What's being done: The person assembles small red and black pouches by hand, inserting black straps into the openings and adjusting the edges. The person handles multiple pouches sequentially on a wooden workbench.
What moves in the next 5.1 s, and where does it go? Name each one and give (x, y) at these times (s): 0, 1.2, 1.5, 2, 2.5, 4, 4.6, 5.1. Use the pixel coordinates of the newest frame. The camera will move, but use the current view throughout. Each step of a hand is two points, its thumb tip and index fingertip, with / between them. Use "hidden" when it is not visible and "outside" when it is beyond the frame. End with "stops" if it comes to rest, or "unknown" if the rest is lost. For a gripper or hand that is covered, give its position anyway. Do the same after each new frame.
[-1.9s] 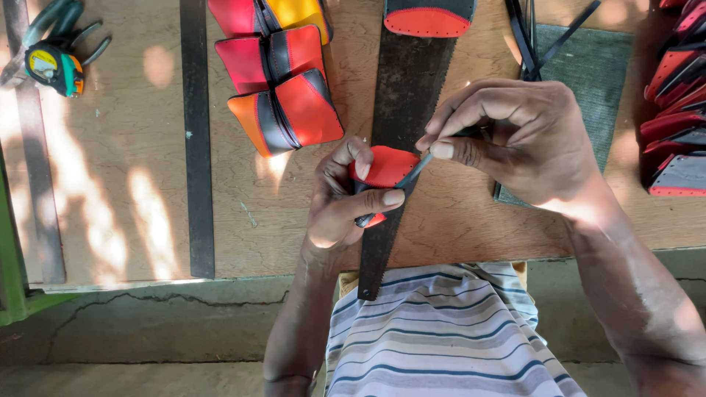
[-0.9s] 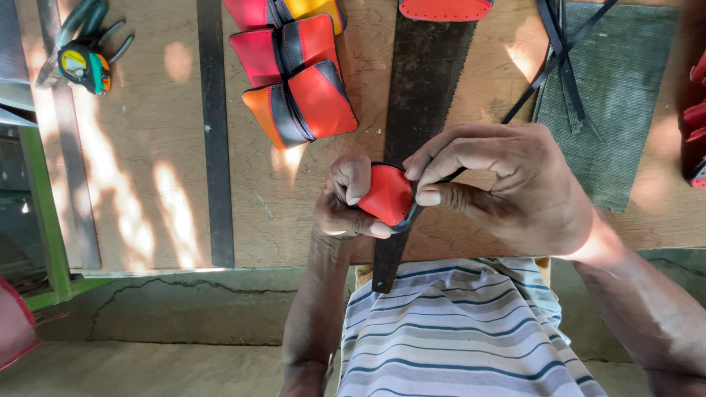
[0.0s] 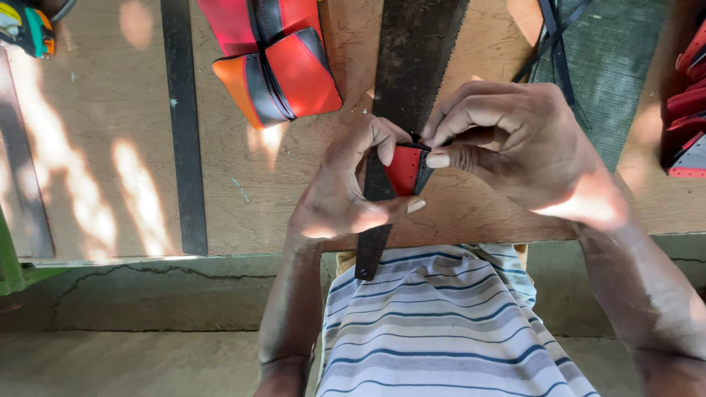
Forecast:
left hand: (419, 206)/(384, 160) (421, 208)/(395, 160) (417, 197)/(396, 155) (416, 201)/(397, 153) (417, 208)/(395, 153) (413, 217)/(389, 164) stops
right hand: (435, 159)/(439, 146) (427, 140)/(431, 135) (435, 174)/(446, 168) (430, 172)/(446, 169) (423, 143)/(436, 142) (411, 144)/(420, 138) stops

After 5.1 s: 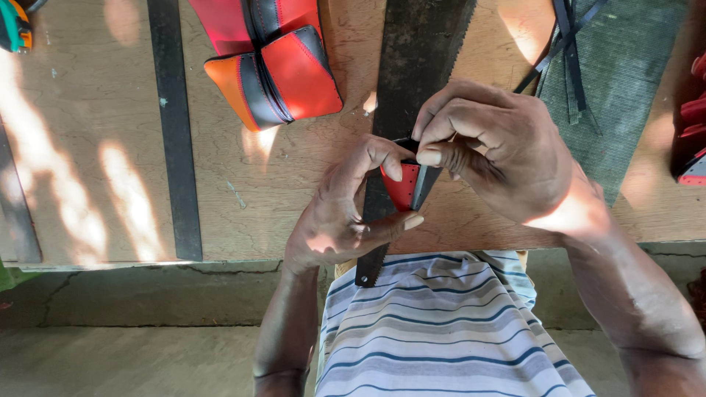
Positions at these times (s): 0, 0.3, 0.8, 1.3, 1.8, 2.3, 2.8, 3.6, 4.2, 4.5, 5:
left hand: (421, 222)/(397, 171) (422, 224)/(396, 175) (421, 217)/(398, 168) (424, 213)/(407, 162) (418, 209)/(406, 161) (418, 211)/(422, 157) (420, 213)/(424, 154) (405, 210)/(420, 164) (406, 208)/(420, 159) (406, 209)/(419, 164) (408, 213)/(421, 164)
right hand: (423, 149)/(429, 143) (418, 151)/(427, 142) (433, 148)/(441, 147) (459, 210)/(470, 201) (431, 197)/(454, 188) (453, 211)/(471, 204) (442, 201)/(462, 195) (441, 174)/(454, 169) (436, 168)/(449, 162) stops

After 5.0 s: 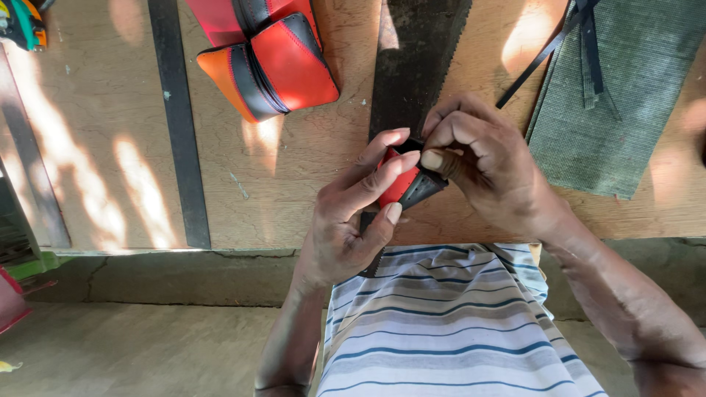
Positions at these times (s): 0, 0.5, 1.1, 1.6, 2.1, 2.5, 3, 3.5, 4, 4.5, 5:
red and black leather pouch: (408, 178) (391, 187) (413, 135) (500, 32) (436, 58) (489, 109) (476, 121) (498, 104) (460, 122) (494, 113) (497, 122)
left hand: (396, 207)/(402, 159) (406, 202)/(386, 125) (354, 144)/(358, 125) (442, 56)/(435, 5) (410, 99)/(400, 33) (430, 113)/(404, 32) (419, 109)/(414, 55) (416, 100)/(414, 55) (409, 104)/(411, 48) (415, 105)/(413, 49) (417, 114)/(415, 59)
right hand: (421, 160)/(435, 156) (403, 184)/(407, 177) (433, 170)/(456, 118) (477, 84)/(472, 73) (427, 95)/(408, 80) (445, 159)/(455, 112) (431, 187)/(452, 123) (482, 154)/(482, 126) (472, 156)/(455, 150) (502, 162)/(490, 141) (500, 125)/(492, 128)

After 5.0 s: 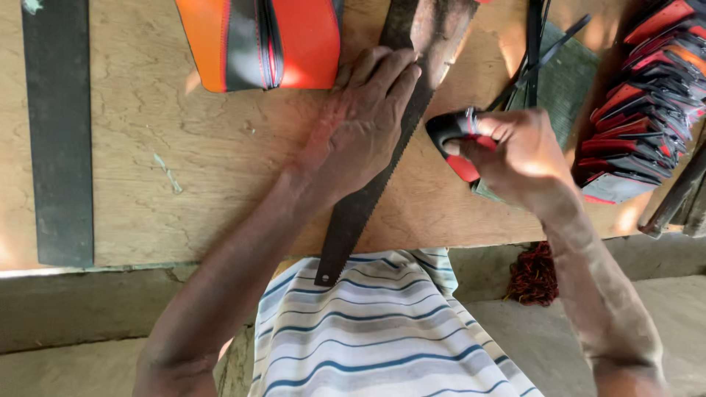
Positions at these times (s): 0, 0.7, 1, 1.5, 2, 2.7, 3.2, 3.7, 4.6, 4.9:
red and black leather pouch: (461, 141) (483, 154) (474, 167) (463, 137) (462, 131) (468, 121) (466, 119) (472, 114) (427, 119) (437, 106)
left hand: (396, 117)/(413, 64) (395, 105)/(411, 57) (392, 104)/(407, 60) (398, 106)/(408, 60) (392, 106)/(407, 57) (463, 149)/(465, 83) (443, 138)/(447, 94) (461, 135)/(460, 74) (462, 146)/(458, 82) (466, 136)/(458, 77)
right hand: (463, 144)/(456, 145) (457, 183)/(455, 165) (433, 207)/(426, 191) (456, 170)/(447, 152) (453, 144)/(453, 131) (513, 82)/(465, 79) (471, 150)/(496, 81) (478, 100)/(519, 66) (416, 136)/(415, 115) (500, 95)/(476, 79)

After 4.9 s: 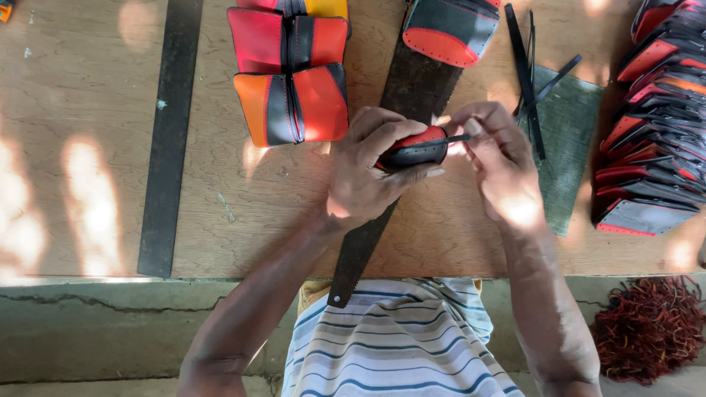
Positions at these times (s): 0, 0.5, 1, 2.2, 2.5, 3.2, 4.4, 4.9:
red and black leather pouch: (415, 149) (441, 138) (445, 139) (420, 136) (416, 138) (427, 154) (312, 149) (308, 142)
flat red and black leather pouch: (449, 31) (449, 31) (449, 31) (449, 31) (449, 31) (449, 31) (449, 31) (461, 40)
left hand: (439, 170)/(420, 126) (415, 148)/(436, 106) (418, 152)/(428, 104) (397, 119)/(412, 102) (424, 148)/(409, 102) (431, 170)/(423, 104) (302, 162)/(276, 96) (335, 169)/(340, 104)
right hand: (469, 136)/(452, 126) (453, 155)/(457, 172) (449, 162)/(441, 146) (504, 108)/(453, 128) (494, 108)/(440, 132) (458, 126)/(467, 108) (468, 82)/(486, 23) (465, 66)/(479, 24)

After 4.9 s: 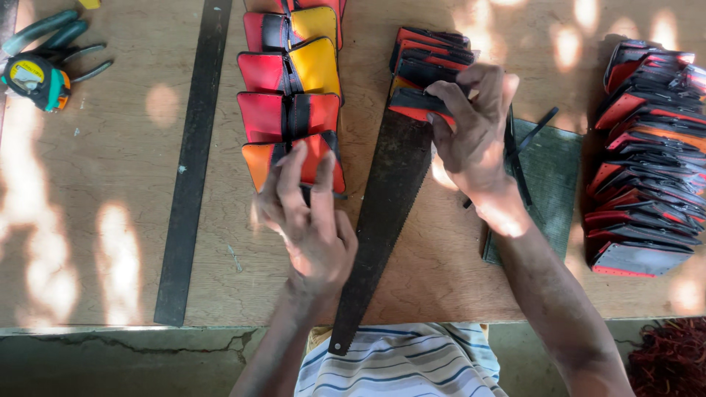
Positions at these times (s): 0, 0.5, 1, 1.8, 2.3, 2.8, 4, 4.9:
red and black leather pouch: (304, 190) (313, 207) (313, 207) (313, 207) (313, 207) (313, 207) (305, 210) (315, 157)
flat red and black leather pouch: (426, 103) (429, 125) (434, 167) (420, 184) (429, 182) (452, 186) (382, 192) (369, 179)
orange and grey pouch: (260, 163) (260, 163) (260, 163) (260, 163) (260, 163) (260, 163) (262, 161) (281, 119)
red-orange pouch with grey corner: (319, 158) (319, 158) (319, 158) (319, 158) (319, 158) (319, 158) (320, 167) (328, 112)
left hand: (327, 210)/(326, 158) (411, 223)/(414, 183) (414, 168)/(426, 145) (425, 192)/(404, 136) (443, 204)/(420, 134) (457, 218)/(445, 149) (327, 209)/(318, 163) (346, 203)/(343, 153)
right hand: (433, 121)/(436, 91) (438, 147)/(446, 122) (434, 156)/(439, 156) (452, 187)/(450, 180) (471, 172)/(476, 172) (496, 158)/(503, 166) (398, 212)/(406, 201) (388, 171)/(394, 162)

